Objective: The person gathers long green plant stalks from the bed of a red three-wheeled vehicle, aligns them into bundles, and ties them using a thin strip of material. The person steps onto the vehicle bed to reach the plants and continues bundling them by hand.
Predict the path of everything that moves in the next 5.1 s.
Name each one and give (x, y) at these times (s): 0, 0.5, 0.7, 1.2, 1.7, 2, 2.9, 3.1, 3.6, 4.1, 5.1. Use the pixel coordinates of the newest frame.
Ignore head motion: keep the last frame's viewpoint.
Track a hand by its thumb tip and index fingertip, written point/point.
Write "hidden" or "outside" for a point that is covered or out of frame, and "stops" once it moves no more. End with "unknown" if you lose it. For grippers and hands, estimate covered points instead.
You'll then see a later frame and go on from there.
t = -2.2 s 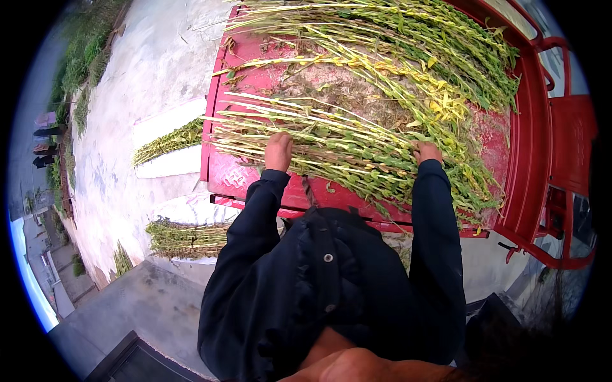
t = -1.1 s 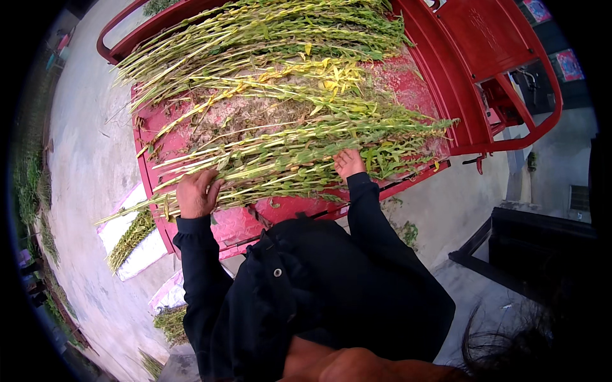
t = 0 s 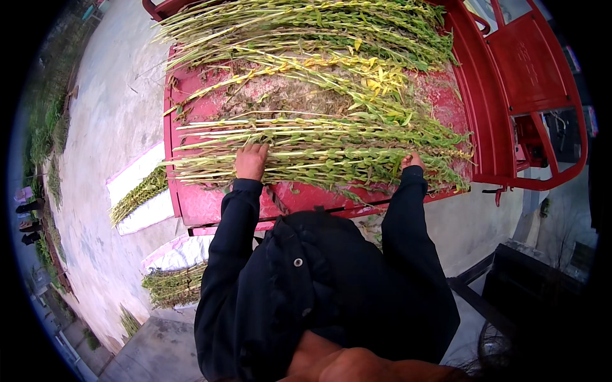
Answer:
bundle of green stalks: (320, 153) (312, 153) (310, 154) (310, 154) (314, 153) (314, 147) (307, 152) stops
long stalk with yellow pods: (301, 64) (301, 64) (301, 64) (301, 64) (301, 64) (301, 64) (301, 64) (301, 64) (301, 64) (301, 64) (284, 69)
single pale green stalk: hidden hidden hidden hidden hidden (319, 79) (312, 77) (314, 76) (300, 92) (297, 101) hidden
left hand: (264, 154)/(266, 145) (221, 179)/(221, 176) (217, 170)/(219, 167) (218, 165)/(222, 162) (221, 157)/(227, 158) (218, 151)/(220, 156) (260, 137)/(253, 130) (257, 149)/(250, 143) (260, 111)/(257, 93) (267, 101)/(268, 95) (281, 155)/(274, 135)
right hand: (414, 152)/(413, 154) (411, 156)/(408, 158) (412, 155)/(410, 158) (419, 157)/(417, 158) (424, 154)/(424, 157) (432, 137)/(432, 137) (327, 89)/(331, 79) (334, 89)/(336, 80) (341, 117)/(350, 118) (369, 131)/(378, 129) (328, 74)/(321, 61)

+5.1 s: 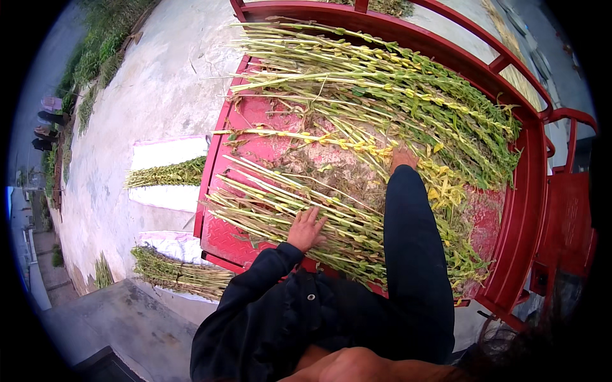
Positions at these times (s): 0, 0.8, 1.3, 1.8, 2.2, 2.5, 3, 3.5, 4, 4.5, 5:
bundle of green stalks: (339, 229) (339, 229) (339, 229) (339, 229) (340, 238) (337, 235) (327, 232) stops
thin brown tying strip: (299, 264) (299, 264) (299, 264) (299, 264) (299, 264) (299, 264) (305, 274) (331, 200) (340, 197) (338, 200) (361, 199)
long stalk with yellow pods: (359, 146) (411, 66) (389, 114) stops
left hand: (323, 237)/(324, 216) (321, 243)/(324, 219) (321, 243)/(324, 219) (323, 243)/(324, 219) (316, 249)/(323, 217) (308, 243)/(320, 207) (312, 240)/(322, 208) (307, 244)/(299, 229) (303, 259)/(299, 257) (305, 257)/(299, 255) (318, 267)/(318, 267)
right hand: (397, 165)/(396, 147) (437, 111)/(443, 100) (386, 177)/(390, 158) (386, 170)/(388, 164) (349, 217)/(351, 208) (348, 225)/(348, 217) (331, 188)/(336, 192) (331, 208)/(330, 208) (338, 201)/(336, 204) (339, 202)/(336, 204) (360, 186)/(357, 190)

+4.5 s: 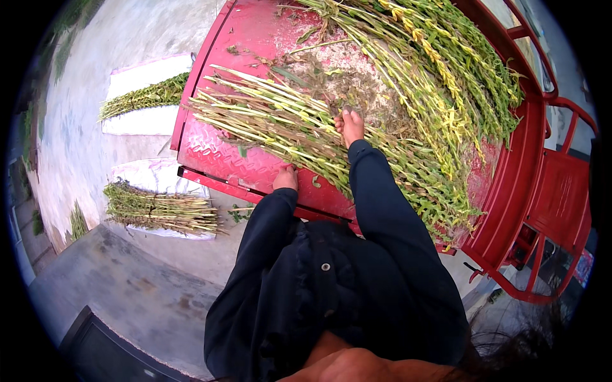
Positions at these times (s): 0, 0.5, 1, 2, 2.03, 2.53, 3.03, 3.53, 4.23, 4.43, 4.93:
bundle of green stalks: (327, 143) (327, 143) (342, 155) (360, 169) (361, 170) (367, 177) (359, 177) (358, 174) (357, 169) (358, 167) (356, 173)
thin brown tying strip: (341, 112) (366, 115) (329, 145) (317, 145) (319, 145) (317, 147) (305, 154) (307, 155) (310, 144) (314, 143) (312, 155)
left hand: (298, 172)/(290, 170) (311, 185)/(310, 185) (324, 172)/(320, 171) (327, 147)/(320, 144) (326, 150)/(319, 147) (318, 161)/(319, 160) (307, 160)/(306, 154) (313, 161)/(313, 155) stops
right hand: (346, 110)/(341, 112) (368, 100)/(364, 104) (326, 139)/(329, 143) (318, 156)/(317, 158) (316, 158)/(315, 160) (321, 162)/(312, 164) (299, 174)/(301, 173) (318, 173)/(317, 167) (316, 164)/(310, 156) (316, 166)/(312, 159) (317, 181)/(318, 179)

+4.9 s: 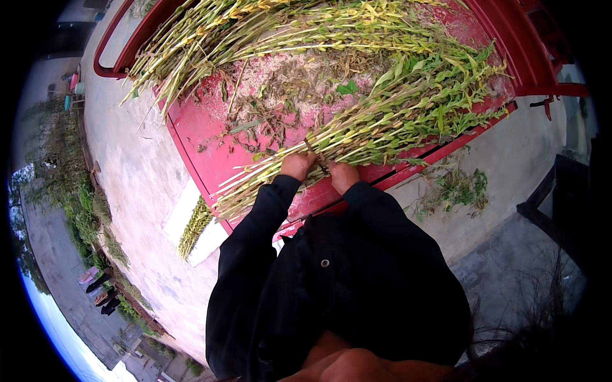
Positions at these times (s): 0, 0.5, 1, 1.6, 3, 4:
left hand: (314, 163)/(312, 159) (312, 164)/(307, 162) (309, 153)/(310, 162) (316, 150)/(312, 158) (325, 171)/(326, 168) (326, 178)/(325, 177)
right hand: (331, 171)/(332, 169) (324, 168)/(326, 167) (323, 157)/(319, 162) (325, 185)/(326, 185) (328, 164)/(329, 173) (332, 161)/(333, 172)

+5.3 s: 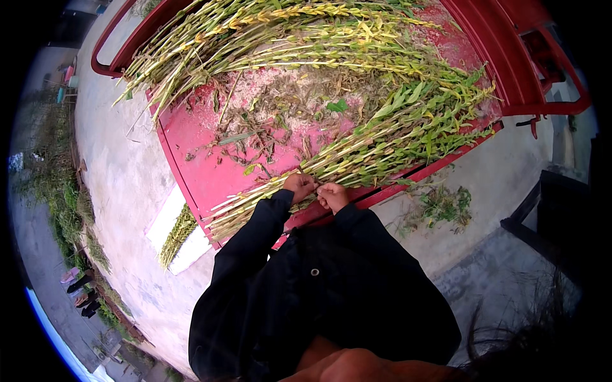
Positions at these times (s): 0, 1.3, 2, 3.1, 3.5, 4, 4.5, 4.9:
bundle of green stalks: (352, 158) (346, 158) (357, 155) (285, 131) (263, 182) (233, 259) (208, 285) (233, 287)
thin brown tying strip: (315, 185) (304, 173) (311, 180) (256, 160) (252, 232) (246, 299) (244, 298) (240, 288)
left hand: (314, 186)/(312, 188) (304, 179)/(302, 177) (301, 193)/(300, 157) (273, 260)/(244, 238) (273, 298)/(225, 299) (288, 351)/(261, 354) (267, 310)/(263, 319) (258, 291)/(261, 297)
right hand: (318, 189)/(318, 191) (316, 184)/(317, 179) (351, 174)/(340, 181) (334, 106)/(280, 106) (270, 191)/(249, 187) (222, 286)/(222, 279) (209, 314)/(213, 309) (233, 293)/(226, 282)

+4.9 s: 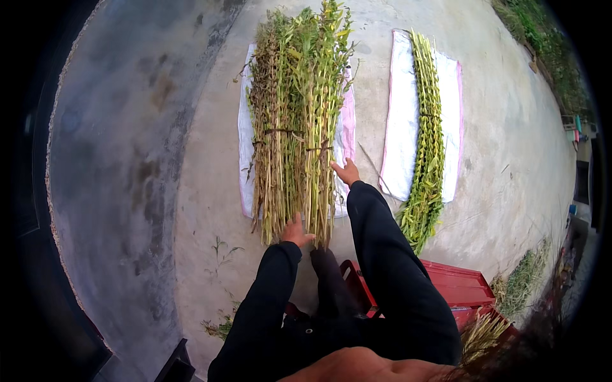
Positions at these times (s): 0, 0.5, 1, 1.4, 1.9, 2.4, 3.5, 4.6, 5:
loose bunch of yellow-green stalks: (377, 380) (377, 380) (377, 380) (377, 380) (377, 380) (377, 380) outside outside outside
left hand: (311, 238)/(296, 215) (263, 302)/(254, 299) (238, 267)/(238, 263) (206, 266)/(205, 270) (239, 295)/(236, 294) (274, 310)/(272, 307) unknown
right hand: (330, 166)/(347, 159) (345, 262)/(348, 266) (321, 313)/(323, 310) (284, 355)/(283, 358) (280, 353)/(283, 350) (265, 370)/(260, 367) outside/(340, 381) outside (262, 381)/(262, 381)

